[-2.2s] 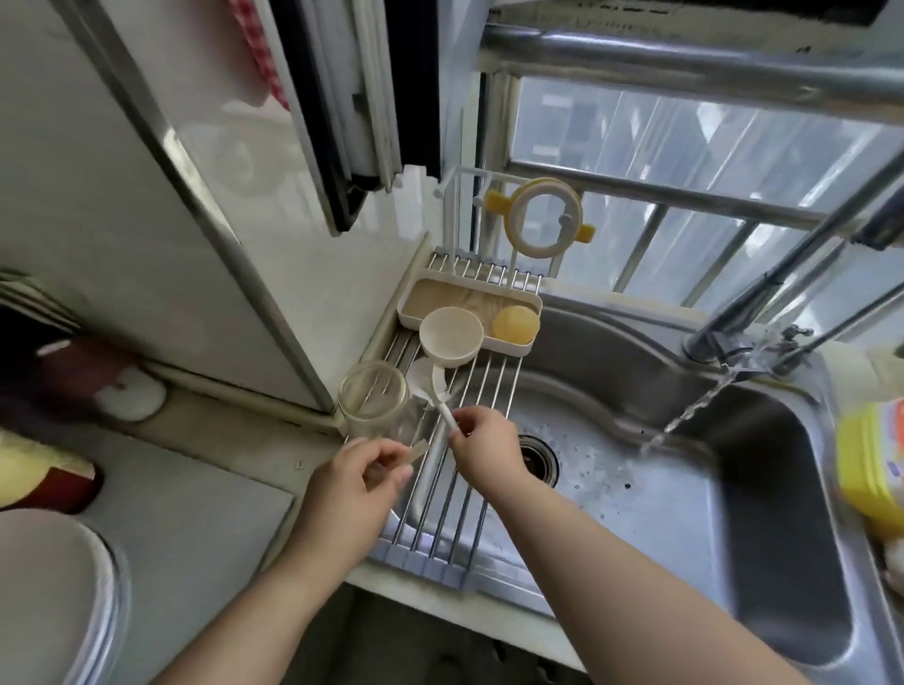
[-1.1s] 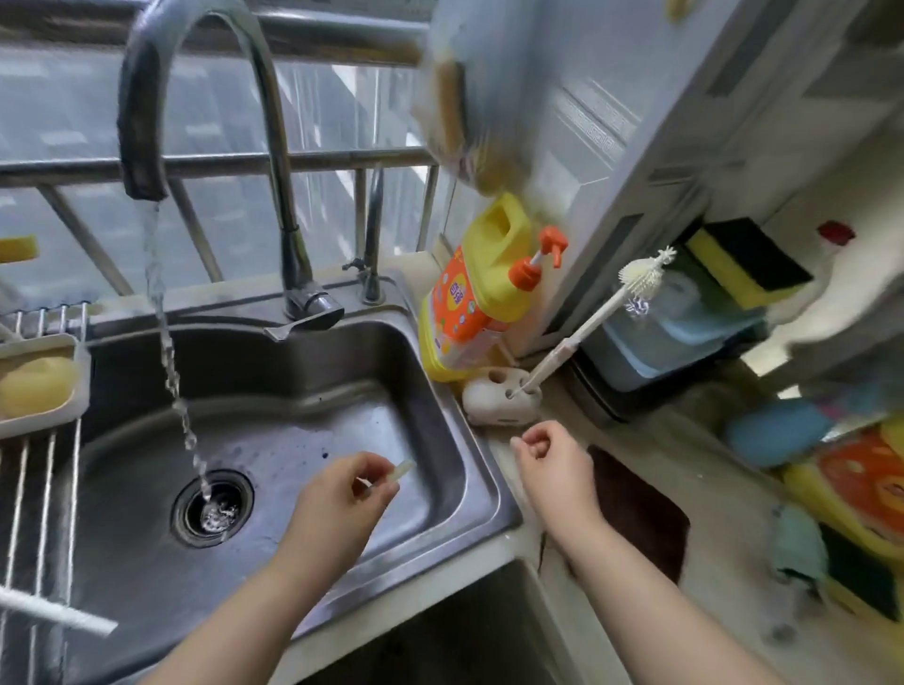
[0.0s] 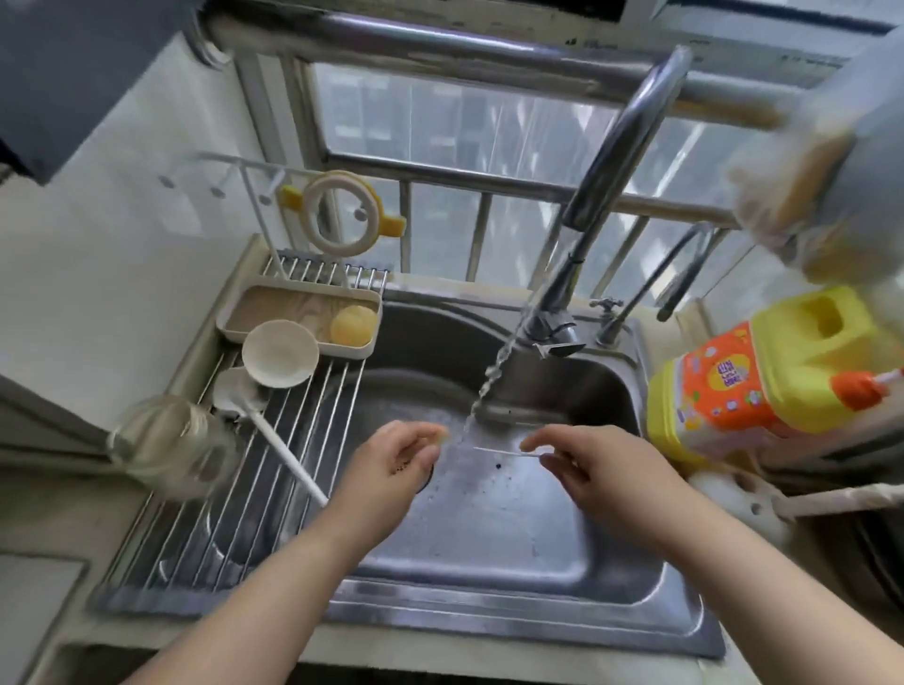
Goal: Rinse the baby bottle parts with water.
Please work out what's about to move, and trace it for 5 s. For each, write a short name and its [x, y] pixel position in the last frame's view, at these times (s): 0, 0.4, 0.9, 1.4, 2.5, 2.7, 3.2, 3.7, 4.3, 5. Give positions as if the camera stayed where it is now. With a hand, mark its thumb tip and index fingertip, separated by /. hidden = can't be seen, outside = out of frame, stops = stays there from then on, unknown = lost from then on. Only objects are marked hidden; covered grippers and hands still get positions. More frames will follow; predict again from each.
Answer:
short yellowish straw: [432, 442] [450, 439] [451, 439] [446, 443] [443, 467] [433, 460] [432, 467] [446, 444] [439, 447] [453, 469]
thin straw cleaning brush: [506, 452] [516, 436] [497, 416] [493, 413] [479, 453] [476, 451] [534, 452] [529, 443] [510, 435] [481, 452]
left hand: [434, 446]/[450, 433] [451, 446]/[462, 433] [453, 439]/[465, 444] [456, 454]/[450, 455] [446, 473]/[459, 480] [427, 476]/[439, 476] [427, 469]/[413, 447] [447, 448]/[463, 433] [438, 447]/[451, 429] [451, 474]/[462, 478]
right hand: [538, 447]/[515, 436] [554, 425]/[532, 423] [513, 395]/[513, 398] [507, 404]/[508, 408] [495, 438]/[497, 441] [494, 441]/[494, 446] [557, 456]/[559, 464] [559, 449]/[558, 454] [534, 432]/[535, 435] [488, 438]/[485, 442]

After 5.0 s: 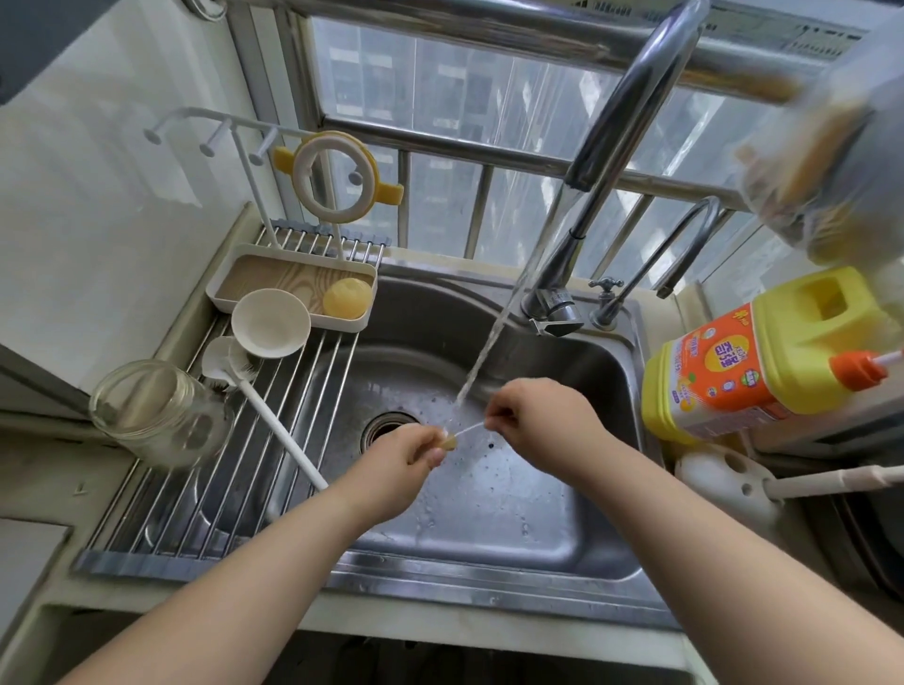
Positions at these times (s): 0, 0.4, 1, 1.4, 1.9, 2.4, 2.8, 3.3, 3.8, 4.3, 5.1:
short yellowish straw: [445, 443] [436, 449] [427, 447] [435, 443] [435, 444] [438, 441] [410, 419] [410, 409] [437, 417] [547, 493] [608, 470]
thin straw cleaning brush: [473, 427] [469, 432] [459, 428] [463, 427] [463, 428] [466, 429] [582, 335] [550, 305] [556, 275] [707, 431] [838, 462]
left hand: [442, 449]/[454, 453] [433, 451]/[444, 465] [422, 450]/[430, 455] [428, 444]/[437, 454] [431, 453]/[435, 458] [436, 449]/[435, 454] [406, 424]/[409, 434] [405, 420]/[412, 407] [442, 433]/[448, 424] [557, 502]/[557, 498] [622, 470]/[629, 471]
right hand: [481, 413]/[477, 416] [480, 425]/[482, 428] [471, 419]/[474, 423] [471, 422]/[473, 424] [467, 426]/[469, 428] [468, 424]/[471, 431] [569, 376]/[578, 376] [534, 330]/[531, 323] [539, 315]/[549, 312] [678, 467]/[673, 468] [776, 482]/[763, 484]

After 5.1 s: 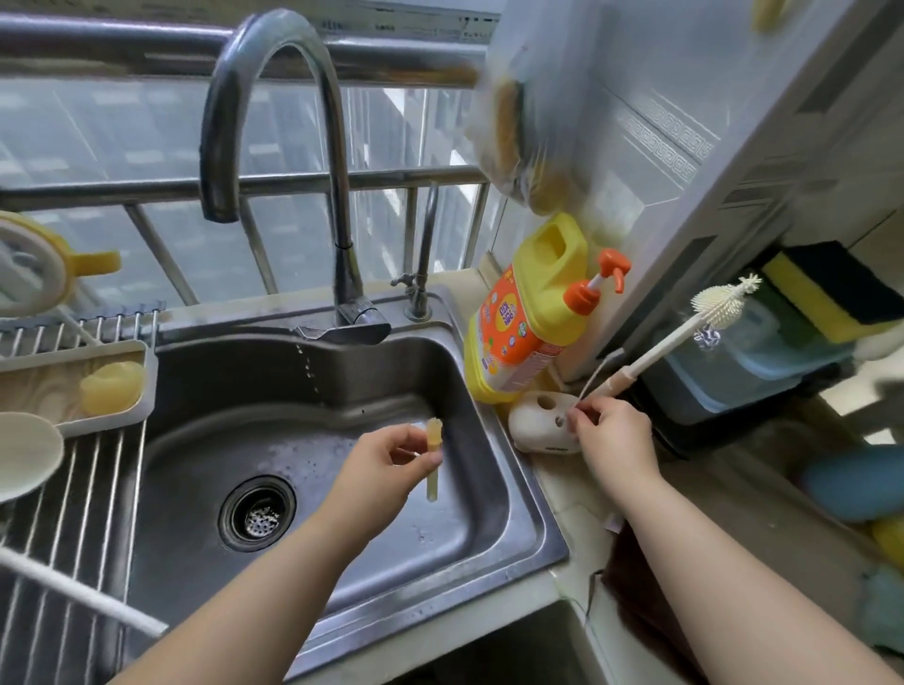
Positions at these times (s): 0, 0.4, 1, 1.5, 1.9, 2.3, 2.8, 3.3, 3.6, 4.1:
short yellowish straw: [434, 458] [323, 434] [71, 378] [59, 405] stops
white bottle cap: [17, 455] [17, 455] [17, 455] [17, 455] [17, 455] [17, 455] [8, 452] [10, 463] [6, 527] outside
long white bottle brush: [40, 573] [40, 573] [40, 573] [40, 573] [40, 573] [40, 573] [40, 573] [40, 573] [40, 573] [26, 554]
left hand: [440, 454]/[444, 454] [304, 446]/[319, 434] outside outside [102, 440]/[98, 422] [102, 469]/[96, 450] [28, 481]/[28, 470] [10, 517]/[21, 484] outside outside
right hand: [573, 406]/[568, 410] [319, 428]/[322, 398] [75, 377]/[86, 373] [58, 419]/[77, 399] [257, 371]/[274, 376] [272, 324]/[295, 346] [286, 339]/[287, 318] [63, 479]/outside [24, 571]/[37, 549] [62, 560]/[70, 567]

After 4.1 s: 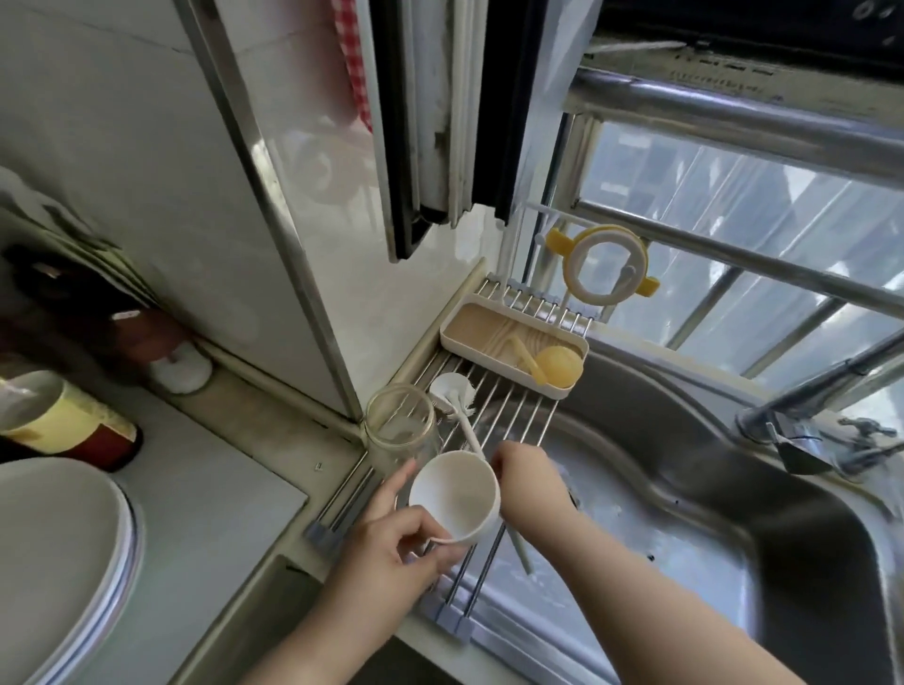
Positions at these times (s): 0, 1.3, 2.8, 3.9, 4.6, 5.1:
white bottle cap: [455, 497] [651, 473] [656, 479] [649, 495] [656, 524] [629, 529]
long white bottle brush: [476, 449] [781, 418] [787, 434] [790, 440] [849, 611] [749, 604]
chrome faucet handle: [799, 452] [819, 436] [829, 449] [824, 447] [817, 463] [817, 463]
left hand: [457, 555]/[444, 555] [678, 504]/[623, 495] [683, 511]/[629, 500] [658, 533]/[625, 519] [642, 501]/[650, 527] [635, 517]/[638, 524]
right hand: [493, 471]/[492, 478] [768, 435]/[770, 457] [772, 451]/[772, 471] [770, 452]/[765, 468] [811, 614]/[793, 622] [708, 583]/[680, 556]

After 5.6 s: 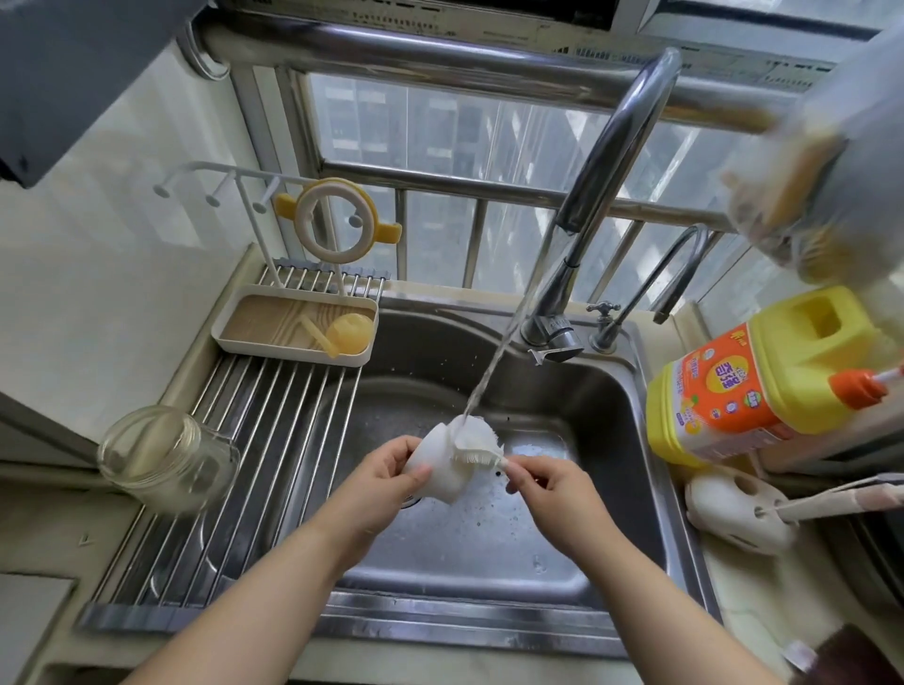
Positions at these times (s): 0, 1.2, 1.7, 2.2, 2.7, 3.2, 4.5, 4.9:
white bottle cap: [438, 465] [426, 468] [425, 477] [440, 451] [435, 464] [447, 482] [424, 457] [436, 462]
long white bottle brush: [520, 475] [505, 479] [516, 494] [545, 506] [528, 470] [506, 492] [515, 482] [528, 460]
left hand: [430, 469]/[443, 460] [414, 465]/[424, 470] [418, 458]/[430, 454] [417, 443]/[425, 443] [437, 445]/[441, 441] [469, 528]/[443, 486] [456, 498]/[433, 424] [435, 431]/[441, 426]
right hand: [502, 463]/[499, 483] [488, 466]/[479, 480] [496, 480]/[487, 500] [524, 490]/[518, 499] [508, 454]/[509, 484] [478, 490]/[472, 508] [465, 470]/[477, 502] [486, 451]/[484, 462]

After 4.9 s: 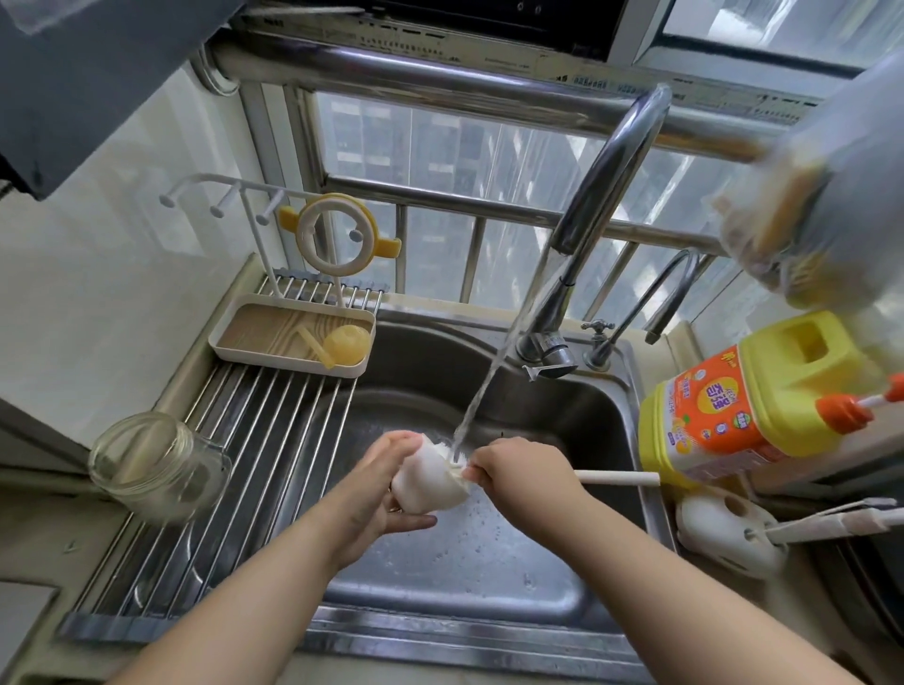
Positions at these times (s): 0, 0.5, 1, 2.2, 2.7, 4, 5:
long white bottle brush: [520, 476] [530, 476] [524, 507] [505, 511] [520, 506] [520, 517] [516, 530]
left hand: [428, 445]/[434, 440] [439, 476]/[440, 463] [447, 477]/[436, 455] [437, 474]/[432, 448] [446, 467]/[446, 454] [438, 484]/[427, 454] [442, 487]/[436, 463]
right hand: [478, 466]/[475, 477] [480, 467]/[497, 481] [462, 492]/[477, 517] [460, 492]/[467, 533] [461, 486]/[471, 508] [466, 494]/[475, 522] [465, 508]/[473, 551]

